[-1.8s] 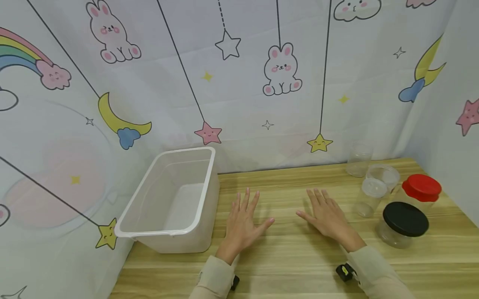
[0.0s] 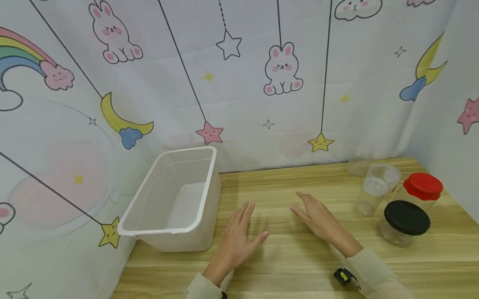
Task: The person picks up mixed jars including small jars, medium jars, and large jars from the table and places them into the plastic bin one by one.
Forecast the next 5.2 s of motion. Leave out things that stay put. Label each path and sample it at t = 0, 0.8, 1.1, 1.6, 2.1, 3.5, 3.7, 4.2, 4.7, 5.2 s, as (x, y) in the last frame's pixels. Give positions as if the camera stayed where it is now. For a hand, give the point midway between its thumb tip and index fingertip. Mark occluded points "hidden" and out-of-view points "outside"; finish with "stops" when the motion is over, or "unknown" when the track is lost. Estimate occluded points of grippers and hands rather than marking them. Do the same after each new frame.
left hand: (256, 215) (247, 224) (241, 224) (230, 229) (210, 234) (132, 234) (128, 235) (113, 229) (115, 219) (118, 213)
right hand: (289, 198) (281, 202) (275, 202) (264, 202) (255, 203) (228, 202) (225, 202) (217, 201) (210, 202) (205, 202)

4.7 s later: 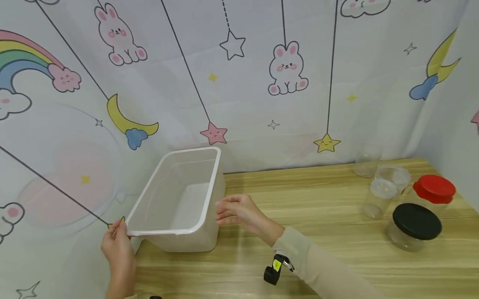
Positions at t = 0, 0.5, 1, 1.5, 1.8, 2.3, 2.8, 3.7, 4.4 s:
left hand: (120, 219) (123, 213) (131, 207) stops
right hand: (213, 203) (209, 203) (205, 202) stops

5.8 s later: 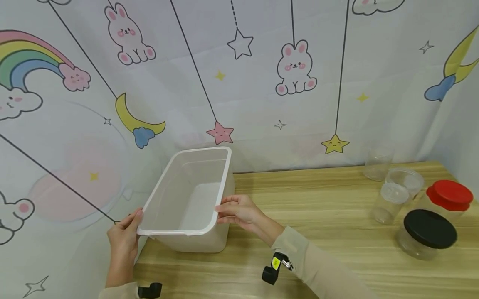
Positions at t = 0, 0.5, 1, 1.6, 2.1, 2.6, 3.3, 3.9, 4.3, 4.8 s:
left hand: (140, 207) (142, 208) (144, 207) (144, 208) (146, 209) (146, 209) (147, 210) stops

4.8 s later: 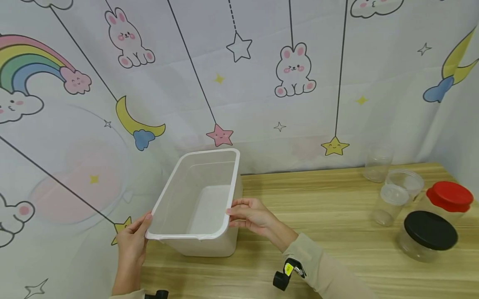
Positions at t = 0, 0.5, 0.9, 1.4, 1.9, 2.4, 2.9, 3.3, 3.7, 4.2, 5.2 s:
white plastic bin: (200, 203) (200, 203) (200, 202) (202, 203) (203, 202) (205, 203) (206, 202) (207, 203) (208, 203) (209, 203) (212, 203)
left hand: (150, 211) (150, 212) (150, 212) (152, 211) (153, 212) (156, 211) (157, 211) (158, 211) (159, 211) (161, 211) (165, 210)

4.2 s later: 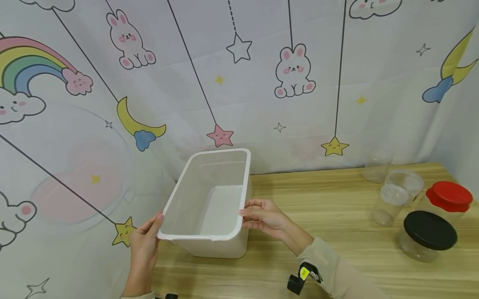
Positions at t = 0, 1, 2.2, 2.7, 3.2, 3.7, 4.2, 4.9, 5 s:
white plastic bin: (210, 203) (212, 203) (216, 203) (218, 202) (220, 203) (221, 203) stops
left hand: (161, 211) (165, 210) (169, 210) (170, 210) (172, 209) stops
right hand: (238, 210) (241, 210) (246, 209) (249, 209) (250, 209) (252, 209) stops

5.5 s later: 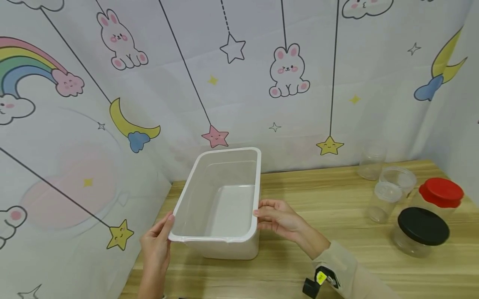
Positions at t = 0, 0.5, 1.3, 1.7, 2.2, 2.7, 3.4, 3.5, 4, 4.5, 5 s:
white plastic bin: (220, 203) (220, 203) (223, 203) (223, 203) (225, 203) (227, 204) (230, 203) (231, 203) (233, 203) (235, 204) (236, 204)
left hand: (171, 211) (172, 212) (174, 211) (175, 212) (177, 212) (178, 212) (181, 212) (182, 212) (184, 212) (186, 212) (188, 213)
right hand: (251, 210) (251, 210) (255, 210) (256, 209) (258, 210) (261, 210) (264, 210) (265, 210) (267, 210) (270, 210) (272, 210)

